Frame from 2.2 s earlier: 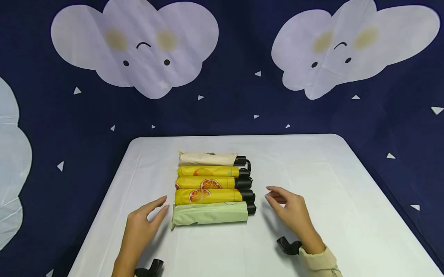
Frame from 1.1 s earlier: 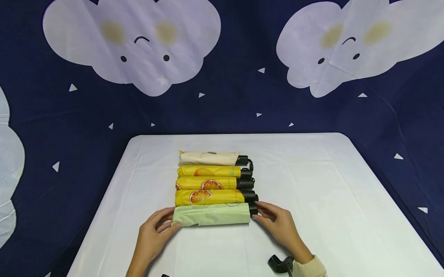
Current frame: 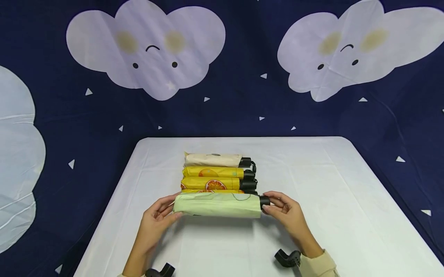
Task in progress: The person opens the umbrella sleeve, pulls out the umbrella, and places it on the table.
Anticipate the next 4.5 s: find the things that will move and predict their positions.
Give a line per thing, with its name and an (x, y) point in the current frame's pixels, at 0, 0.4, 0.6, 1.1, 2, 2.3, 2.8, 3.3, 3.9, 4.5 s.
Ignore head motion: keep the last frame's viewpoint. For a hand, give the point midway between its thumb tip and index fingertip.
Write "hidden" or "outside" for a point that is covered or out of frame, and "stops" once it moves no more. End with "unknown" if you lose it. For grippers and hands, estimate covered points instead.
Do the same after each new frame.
light green umbrella sleeve: (218, 205) (222, 198) (221, 206) (221, 218) (211, 213) (201, 211) (189, 211) (183, 216) (191, 229) (195, 230)
black and light green umbrella: (265, 203) (278, 195) (274, 202) (273, 215) (273, 211) (270, 209) (269, 211) (278, 215) (288, 229) (289, 228)
left hand: (179, 206) (180, 198) (188, 203) (190, 216) (181, 212) (170, 210) (160, 211) (154, 216) (168, 226) (173, 225)
right hand: (265, 202) (275, 195) (274, 199) (268, 215) (275, 210) (282, 207) (297, 207) (318, 214) (326, 226) (323, 225)

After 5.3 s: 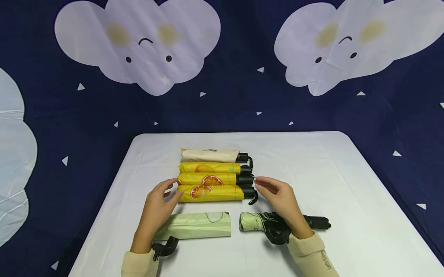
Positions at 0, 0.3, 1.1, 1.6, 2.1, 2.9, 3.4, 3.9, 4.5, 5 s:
yellow sleeve with orange-slice print: (210, 193) (210, 193) (210, 191) (209, 192) (207, 192) (215, 187) (219, 201) (218, 200) (205, 200) (203, 200)
black and yellow umbrella: (249, 192) (249, 192) (249, 191) (249, 192) (247, 193) (269, 186) (272, 200) stops
left hand: (180, 186) (183, 188) (182, 188) (182, 190) (180, 192) (182, 187) (192, 201) (190, 202) (175, 203) (172, 202)
right hand: (257, 183) (254, 187) (252, 191) (252, 192) (251, 193) (269, 186) (267, 199) (268, 198) (281, 197) (291, 196)

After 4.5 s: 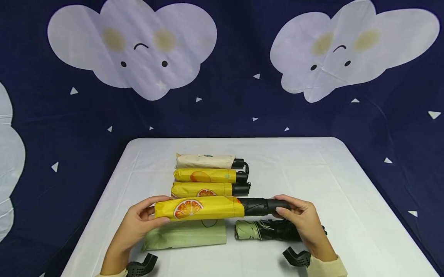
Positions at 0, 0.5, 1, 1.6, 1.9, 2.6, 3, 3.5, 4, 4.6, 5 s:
yellow sleeve with orange-slice print: (200, 208) (197, 207) (195, 207) (187, 206) (180, 207) (185, 212) (186, 211) (191, 214) stops
black and yellow umbrella: (266, 207) (267, 206) (266, 204) (270, 204) (277, 205) (278, 210) stops
left hand: (169, 210) (166, 209) (164, 209) (154, 211) (148, 213) (156, 215) (156, 213) (159, 213) (160, 187) (175, 186) (175, 187)
right hand: (277, 204) (286, 203) (290, 202) (306, 204) (316, 205) (313, 209) (309, 211) (311, 210) (287, 181) (247, 187) (246, 188)

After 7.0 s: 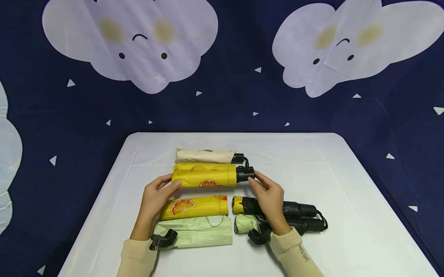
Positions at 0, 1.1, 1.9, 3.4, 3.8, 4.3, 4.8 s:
yellow sleeve with orange-slice print: (205, 178) (213, 201) (214, 198) (199, 189) (194, 188) (184, 184) (186, 187)
black and yellow umbrella: (245, 174) (266, 202) (266, 200) (270, 192) (271, 191) (274, 187) (280, 188)
left hand: (177, 179) (189, 198) (191, 196) (172, 187) (165, 188) (155, 184) (160, 183)
right hand: (252, 175) (264, 201) (264, 198) (285, 190) (293, 190) (310, 187) (312, 189)

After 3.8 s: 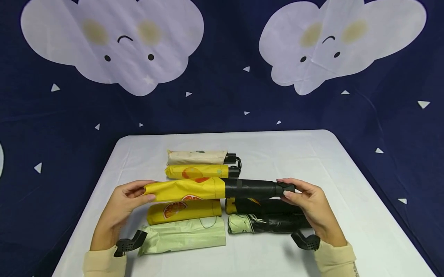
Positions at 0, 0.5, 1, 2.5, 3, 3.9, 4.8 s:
yellow sleeve with orange-slice print: (185, 189) (174, 186) (177, 189) (190, 190) stops
black and yellow umbrella: (258, 189) (261, 183) (270, 185) (265, 191) stops
left hand: (155, 190) (145, 187) (150, 186) (143, 177) (166, 164) (173, 168) (174, 171)
right hand: (285, 187) (301, 184) (304, 186) (313, 182) (256, 163) (237, 170) (240, 170)

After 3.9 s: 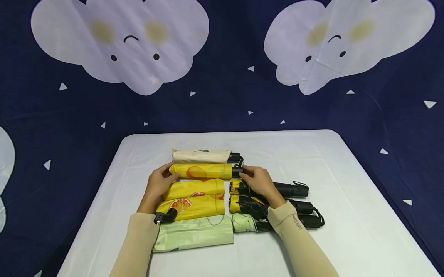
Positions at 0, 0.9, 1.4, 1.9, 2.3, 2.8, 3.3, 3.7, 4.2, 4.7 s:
yellow sleeve with mango print: (201, 171) (202, 172) (201, 168) (206, 163) (210, 173) (213, 173) (214, 171) (212, 170) (205, 169) (197, 168)
black folded umbrella: (238, 172) (240, 171) (242, 168) (253, 163) (259, 172) (261, 172) (261, 170) stops
left hand: (177, 167) (178, 170) (176, 166) (176, 163) (182, 170) (187, 172) (189, 170) (187, 168) (179, 167) (171, 166)
right hand: (241, 170) (244, 170) (247, 167) (258, 162) (257, 171) (259, 170) (261, 166) (263, 167) (269, 165) (278, 164)

